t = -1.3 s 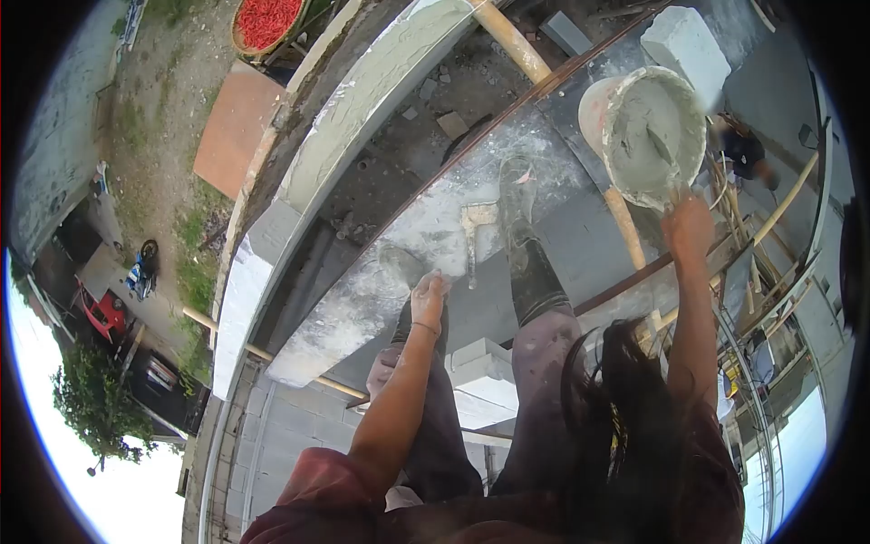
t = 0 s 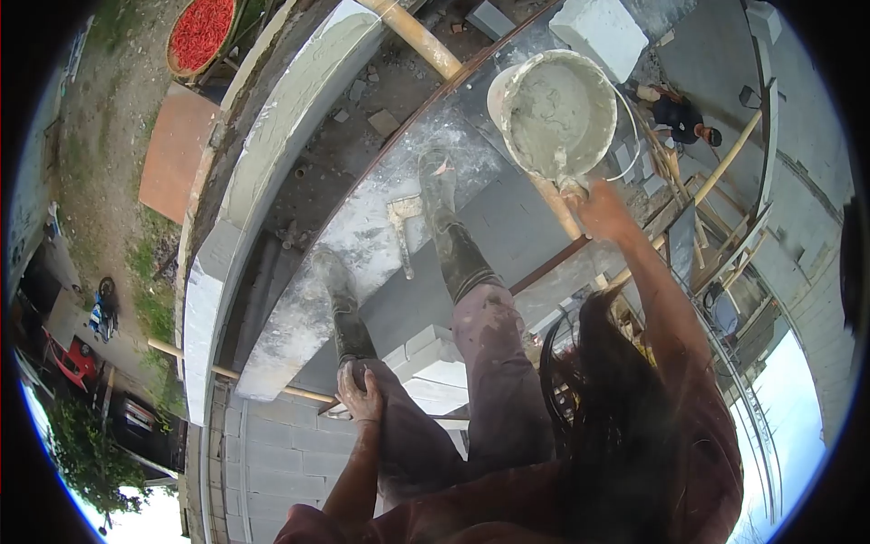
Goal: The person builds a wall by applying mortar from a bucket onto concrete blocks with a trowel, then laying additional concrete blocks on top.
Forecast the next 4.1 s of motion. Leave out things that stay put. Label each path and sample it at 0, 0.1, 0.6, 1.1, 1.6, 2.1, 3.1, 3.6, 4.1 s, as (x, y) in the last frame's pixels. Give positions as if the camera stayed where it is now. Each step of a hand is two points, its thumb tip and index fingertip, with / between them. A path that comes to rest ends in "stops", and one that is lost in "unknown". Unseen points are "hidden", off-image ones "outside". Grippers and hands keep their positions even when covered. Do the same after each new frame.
mortar trowel with wooden handle: (564, 171) (575, 186) (520, 182) (481, 192) (261, 235) (250, 286) (286, 277) (262, 291) (252, 256)
right hand: (567, 194)/(578, 200) (579, 196)/(582, 208) (509, 205)/(532, 190) (474, 240)/(473, 235) (282, 264)/(284, 250) (266, 317)/(267, 298) (301, 269)/(307, 288) (274, 276)/(279, 292) (263, 249)/(270, 266)

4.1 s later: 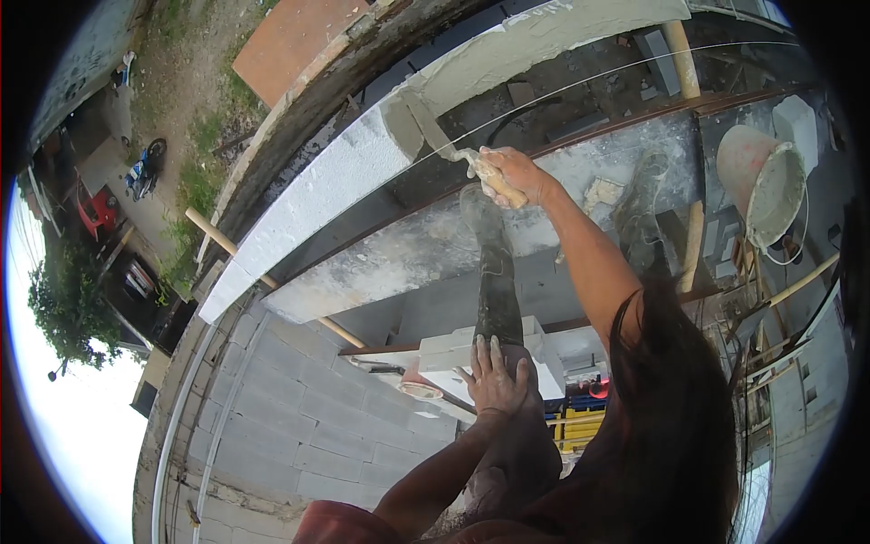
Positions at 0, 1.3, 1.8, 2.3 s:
mortar trowel with wooden handle: (451, 151) (636, 204) (794, 247) (773, 222)
left hand: (524, 362)/(491, 340) (510, 364)/(483, 340) (530, 358)/(498, 337) (546, 352)/(515, 328)
right hand: (483, 150)/(477, 177) (646, 258)/(637, 270) (789, 263)/(795, 269) (662, 251)/(669, 249)

